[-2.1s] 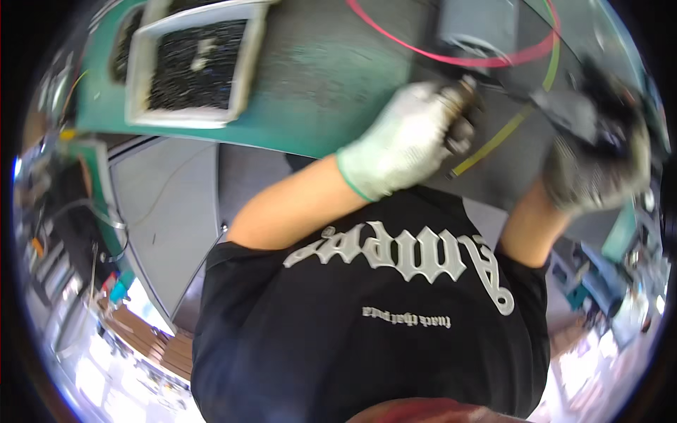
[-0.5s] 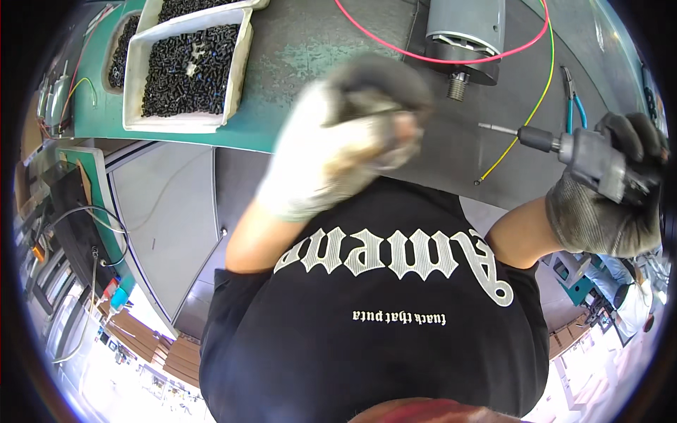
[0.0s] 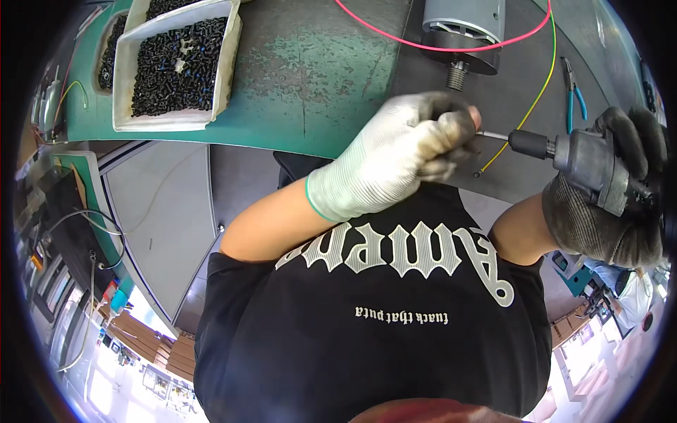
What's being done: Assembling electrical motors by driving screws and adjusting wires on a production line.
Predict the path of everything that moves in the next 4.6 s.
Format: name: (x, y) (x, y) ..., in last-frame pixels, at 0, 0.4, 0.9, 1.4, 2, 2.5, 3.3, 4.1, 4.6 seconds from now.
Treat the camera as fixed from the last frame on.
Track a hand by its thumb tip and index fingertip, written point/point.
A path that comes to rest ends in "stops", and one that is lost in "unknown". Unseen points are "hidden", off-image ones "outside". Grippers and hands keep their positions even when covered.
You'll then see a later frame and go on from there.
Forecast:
pneumatic screwdriver: (600, 169) (589, 107) (585, 124) (586, 127) (579, 100) (640, 160) (647, 131) stops
left hand: (471, 115)/(465, 126) (459, 73)/(477, 91) (478, 92)/(479, 105) (476, 90)/(479, 102) (479, 90)/(479, 104) (461, 74)/(477, 92) (106, 78)/(98, 74) (100, 75)/(97, 71) (108, 74)/(95, 67)

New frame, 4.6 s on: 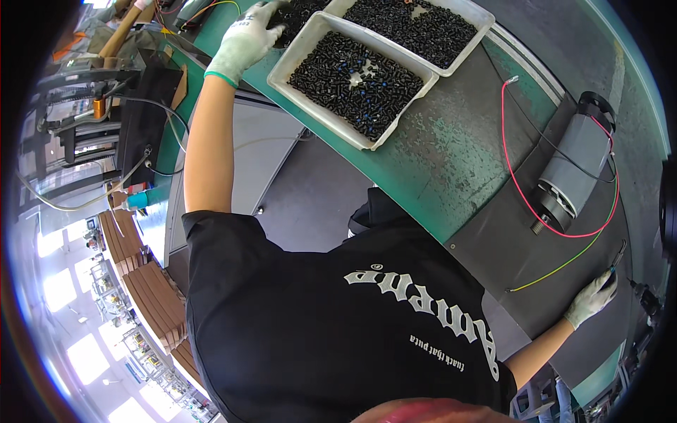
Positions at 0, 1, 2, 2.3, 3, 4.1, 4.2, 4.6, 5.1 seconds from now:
blue-handled circlip pliers: (615, 264) (617, 282) (621, 298) (636, 239) (640, 323) (613, 266) stops
gray electric motor with wires: (575, 162) (575, 162) (575, 162) (577, 174) (604, 210) (562, 274) (563, 273) (598, 205) (645, 118)
left hand: (278, 23)/(269, 7) outside/(293, 3) (596, 208)/(590, 192) (624, 166)/(608, 156) (611, 286)/(655, 194) (539, 334)/(624, 302) (543, 332)/(629, 298) (565, 250)/(579, 193) (477, 235)/(485, 220)

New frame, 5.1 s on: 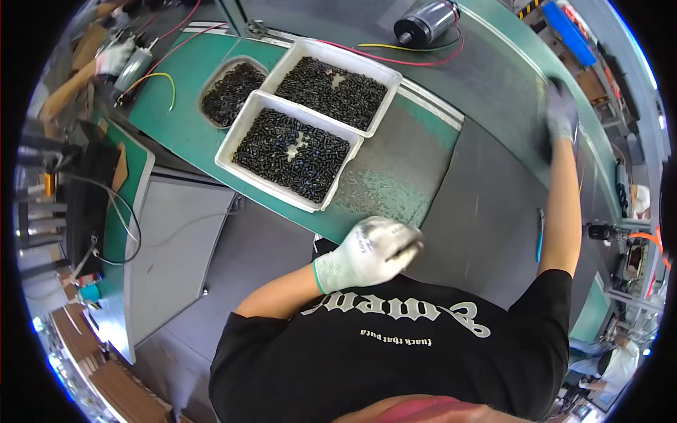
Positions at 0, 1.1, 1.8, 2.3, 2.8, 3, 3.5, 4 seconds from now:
pneumatic screwdriver: (601, 232) (601, 232) (601, 232) (599, 254) (580, 275) (560, 271) stops
gray electric motor with wires: (559, 114) (587, 176) stops
gray electric motor with wires: (426, 23) (517, 139) (491, 164) stops
left hand: (425, 255)/(429, 243) (522, 287)/(519, 266) (353, 72)/(350, 59) (342, 66)/(332, 57) (344, 71)/(333, 60) (343, 66)/(337, 53) (339, 66)/(340, 52) (345, 69)/(337, 57)
right hand: (555, 98)/(556, 90) (528, 185)/(524, 181) (526, 242)/(514, 230) (605, 251)/(610, 247) (590, 269)/(599, 254) (566, 269)/(577, 249) stops

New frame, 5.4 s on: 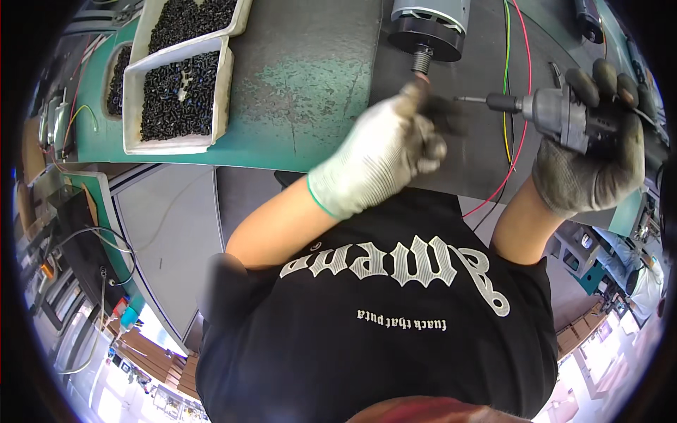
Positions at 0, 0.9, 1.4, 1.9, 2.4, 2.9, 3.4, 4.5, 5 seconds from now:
pneumatic screwdriver: (580, 122) (563, 58) (536, 47) (611, 95) (593, 134) (586, 129) (620, 140) (554, 65) (539, 49)
gray electric motor with wires: (431, 11) (431, 11) (431, 11) outside (452, 21) stops
left hand: (421, 76)/(443, 105) (439, 72)/(436, 73) (445, 77)/(439, 71) (448, 68)/(462, 76) (165, 68)/(151, 58) (135, 73)/(130, 61) (446, 77)/(471, 76) (443, 63)/(459, 78) (445, 64)/(455, 89)
right hand: (641, 151)/(631, 94) (622, 84)/(598, 37) (594, 70)/(567, 21) unknown

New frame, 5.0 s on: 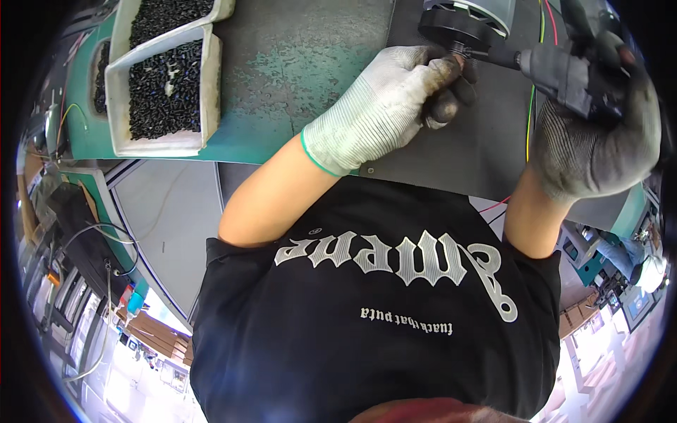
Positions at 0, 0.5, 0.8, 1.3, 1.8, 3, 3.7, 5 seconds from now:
pneumatic screwdriver: (577, 82) (643, 162) (655, 137) stops
blue-handled circlip pliers: (590, 97) (590, 97) (590, 97) (590, 97) (590, 97) (564, 78) (602, 45) (652, 166)
gray electric motor with wires: (469, 11) (469, 11) (469, 11) (469, 11) (469, 11) (469, 11) (520, 16) (576, 59)
left hand: (457, 61)/(466, 87) (468, 75)/(450, 75) (440, 100)/(416, 81) (101, 89)/(95, 91) (114, 69)/(108, 74) outside/(501, 9) unknown

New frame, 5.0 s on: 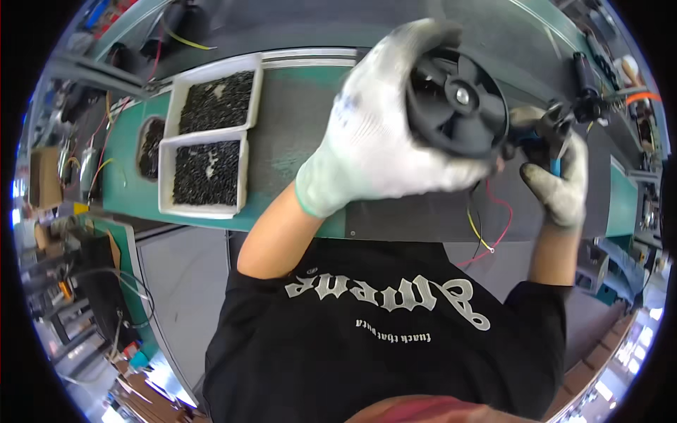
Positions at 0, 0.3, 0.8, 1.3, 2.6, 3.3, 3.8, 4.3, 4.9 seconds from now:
pneumatic screwdriver: (590, 108) (590, 108) (590, 108) (590, 108) (590, 108) (590, 108) (590, 108) (581, 105) (543, 161)
blue-handled circlip pliers: (553, 129) (526, 123) (525, 80) (508, 100) stops
gray electric motor with wires: (457, 104) (454, 121) (438, 141) (444, 91) (512, 26) stops
gray electric motor with wires: (164, 29) (164, 29) (164, 29) (164, 29) (180, 12) (404, 67) (409, 84) stops
left hand: (477, 151)/(441, 34) (473, 156)/(477, 60) (437, 209)/(435, 115) (472, 199)/(477, 157) (146, 194)/(133, 197) (137, 164)/(129, 158) (224, 88)/(216, 81) (217, 86)/(214, 73) (221, 88)/(217, 78)
right hand: (529, 161)/(512, 101) (562, 152)/(536, 80) (519, 89)/(529, 60) (468, 103)/(461, 88) (193, 13)/(210, 7) (402, 132)/(420, 147) (480, 166)/(462, 157) (579, 97)/(581, 89) (529, 161)/(534, 128)

